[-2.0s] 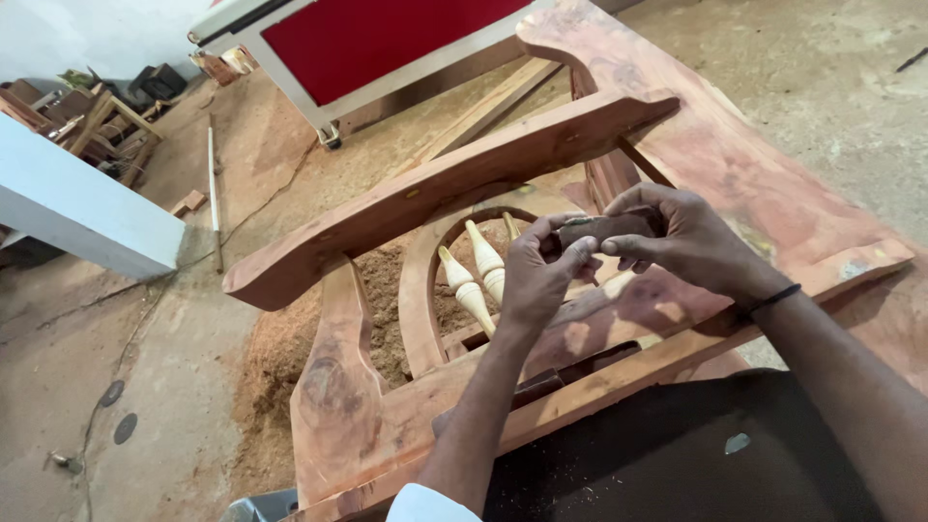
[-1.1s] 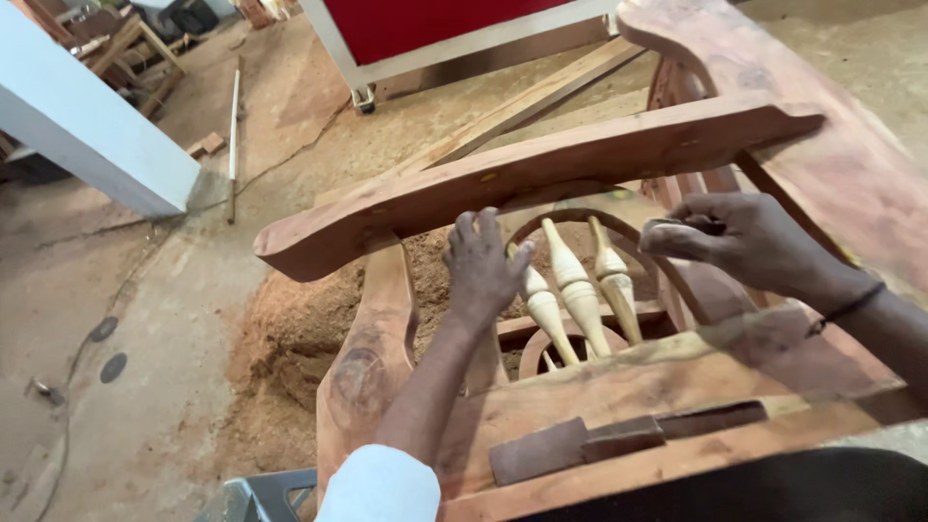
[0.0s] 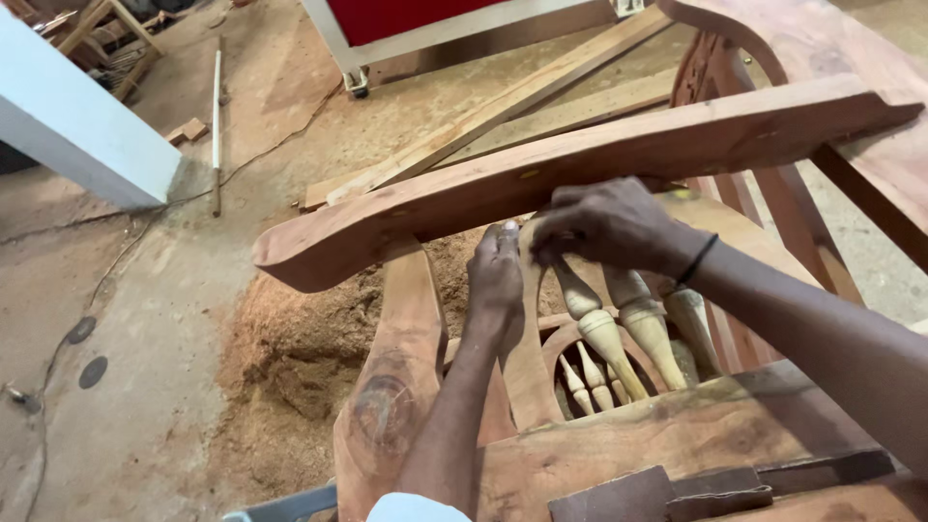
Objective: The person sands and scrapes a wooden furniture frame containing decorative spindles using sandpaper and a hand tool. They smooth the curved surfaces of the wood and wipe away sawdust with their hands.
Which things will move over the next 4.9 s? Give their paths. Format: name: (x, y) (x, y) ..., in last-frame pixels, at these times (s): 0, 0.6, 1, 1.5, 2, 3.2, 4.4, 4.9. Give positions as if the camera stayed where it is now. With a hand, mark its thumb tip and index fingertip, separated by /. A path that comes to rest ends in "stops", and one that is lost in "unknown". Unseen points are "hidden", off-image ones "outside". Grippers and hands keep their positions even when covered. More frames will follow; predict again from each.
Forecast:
folded brown sandpaper piece: (558, 242) (550, 260) (589, 199) (566, 215) (553, 225) (593, 196) (598, 193) (618, 184)
left hand: (507, 222)/(512, 221) (510, 224)/(524, 230) (498, 219)/(502, 217) (501, 219)/(499, 218) (503, 220)/(505, 220) (504, 220)/(502, 221) (536, 232)/(509, 219) (534, 234)/(515, 227)
right hand: (544, 254)/(538, 243) (542, 280)/(524, 269) (569, 215)/(569, 193) (554, 238)/(556, 218) (544, 245)/(543, 226) (579, 226)/(581, 197) (586, 213)/(589, 188) (592, 219)/(596, 195)

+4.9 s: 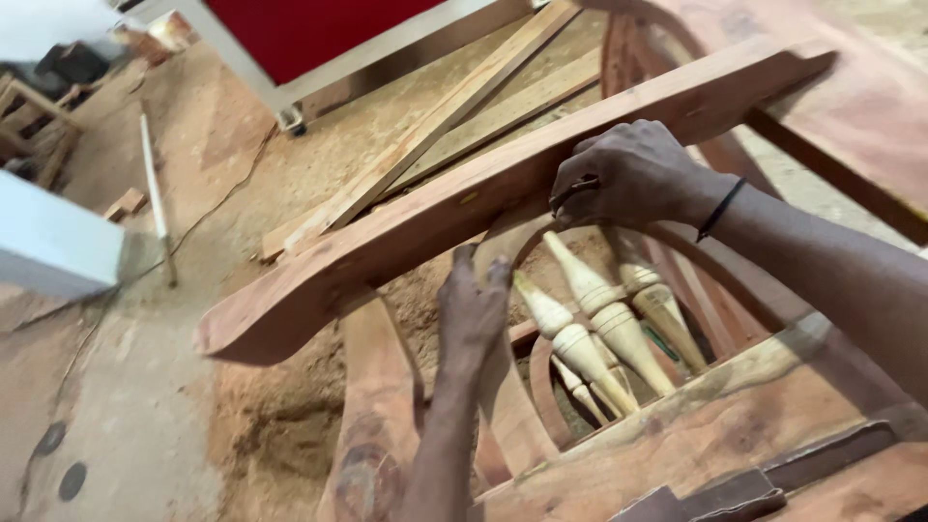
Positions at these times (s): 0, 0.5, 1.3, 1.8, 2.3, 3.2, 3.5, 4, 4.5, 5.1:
folded brown sandpaper piece: (576, 190) (567, 200) (520, 257) (512, 254) (503, 261) (526, 240) (521, 227) (512, 255) (496, 265) (510, 259)
left hand: (501, 257)/(481, 251) (505, 260)/(483, 247) (492, 244)/(485, 219) (517, 260)/(490, 243) (516, 260)/(501, 266) (529, 240)/(512, 245) (525, 224)/(508, 232) (519, 258)/(497, 268) (520, 255)/(500, 265) (511, 258)/(498, 266)
right hand: (557, 230)/(556, 204) (559, 226)/(556, 201) (564, 203)/(543, 189) (613, 207)/(625, 176) (599, 200)/(621, 188) (598, 195)/(615, 209) (600, 198)/(628, 230) (599, 194)/(626, 232) (606, 187)/(625, 236) (605, 187)/(629, 235)

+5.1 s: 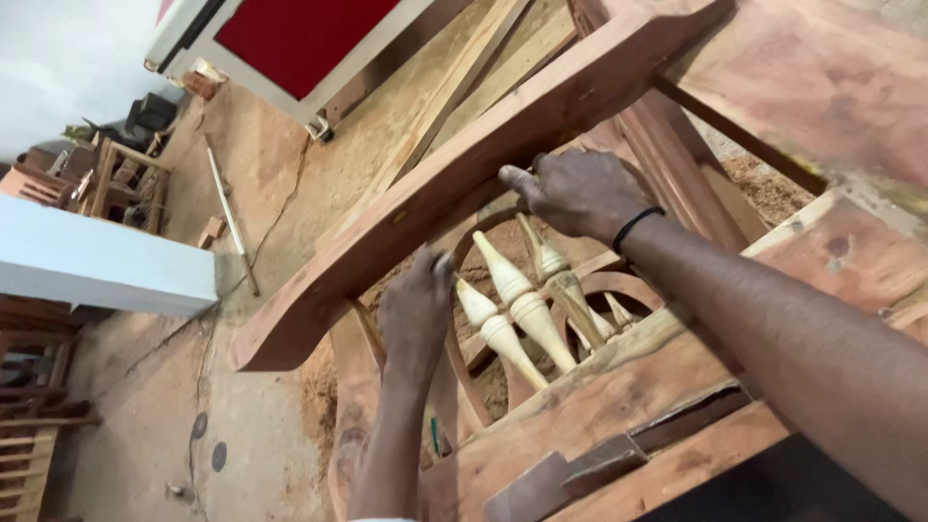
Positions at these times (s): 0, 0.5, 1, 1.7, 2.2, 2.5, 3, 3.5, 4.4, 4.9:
folded brown sandpaper piece: (445, 264) (433, 287) (442, 255) (422, 287) (397, 296) (401, 295) stops
left hand: (442, 264)/(439, 271) (442, 273)/(436, 283) (440, 249)/(436, 260) (414, 276)/(423, 294) (383, 292)/(407, 295) (386, 288)/(407, 301) (392, 285)/(411, 301) (391, 286)/(407, 298) stops
right hand: (503, 179)/(548, 212) (500, 178)/(550, 207) (506, 180)/(555, 211) (507, 174)/(552, 197) (494, 285)/(448, 270) (490, 293)/(452, 280) (492, 291)/(446, 286) (484, 296)/(446, 288) (494, 291)/(472, 281) (492, 285)/(472, 280)

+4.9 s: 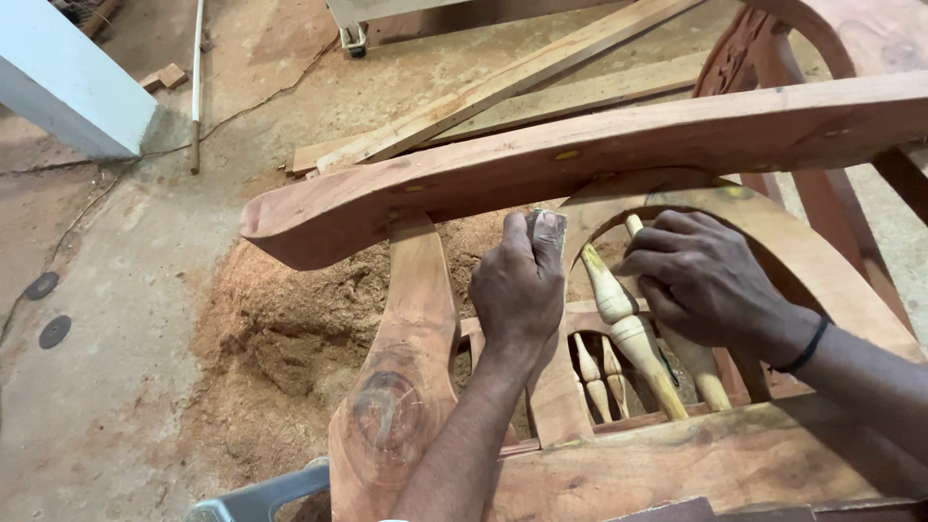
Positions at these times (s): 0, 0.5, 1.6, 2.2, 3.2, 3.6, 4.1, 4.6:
folded brown sandpaper piece: (550, 228) (550, 228) (553, 229) (553, 230) (552, 230) (527, 226) (487, 228) (504, 224)
left hand: (547, 214)/(538, 230) (548, 214)/(539, 237) (551, 215)/(539, 236) (551, 216)/(542, 235) (548, 216)/(541, 237) (503, 207)/(537, 242) (428, 164)/(495, 224) (457, 165)/(520, 223)
right hand: (640, 275)/(615, 256) (645, 281)/(609, 263) (649, 278)/(597, 250) (647, 273)/(598, 244) (648, 284)/(604, 264) (648, 277)/(598, 233) (646, 267)/(606, 241) (640, 261)/(607, 237)

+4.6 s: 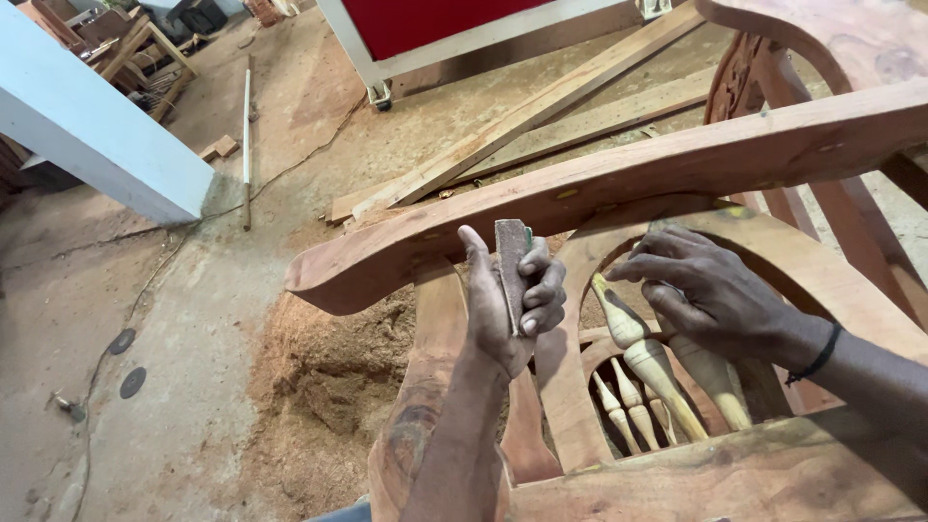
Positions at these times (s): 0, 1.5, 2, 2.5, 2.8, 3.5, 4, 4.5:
folded brown sandpaper piece: (512, 273) (629, 243) (661, 214) (633, 234) (638, 227) (636, 238) (650, 221) (650, 219)
left hand: (464, 224)/(526, 271) (603, 279)/(558, 259) (607, 273)/(559, 263) (609, 266)/(562, 249) (611, 261)/(560, 243) (605, 267)/(560, 250) stops
right hand: (651, 294)/(615, 273) (614, 264)/(608, 240) (634, 244)/(634, 222) (622, 247)/(614, 228) (625, 243)/(618, 222) (630, 245)/(621, 223) (626, 244)/(621, 222) (644, 234)/(635, 215)

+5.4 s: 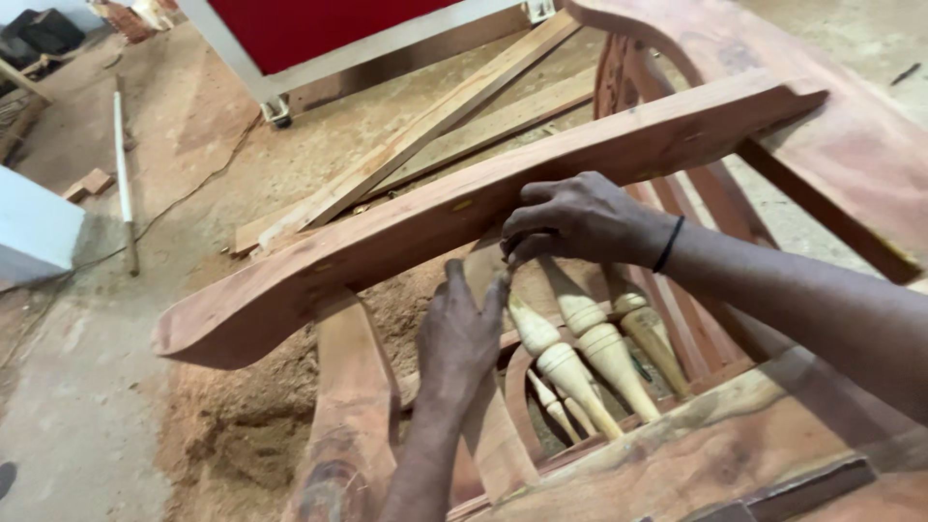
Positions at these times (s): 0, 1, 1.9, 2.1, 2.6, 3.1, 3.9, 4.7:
folded brown sandpaper piece: (528, 241) (528, 242) (545, 218) (532, 235) (542, 220) (530, 230) (547, 225) (544, 216)
right hand: (516, 264)/(508, 239) (518, 259)/(512, 234) (531, 244)/(526, 218) (525, 258)/(516, 230) (528, 249)/(521, 224) (524, 255)/(517, 226) (543, 241)/(536, 214) (528, 247)/(521, 220)

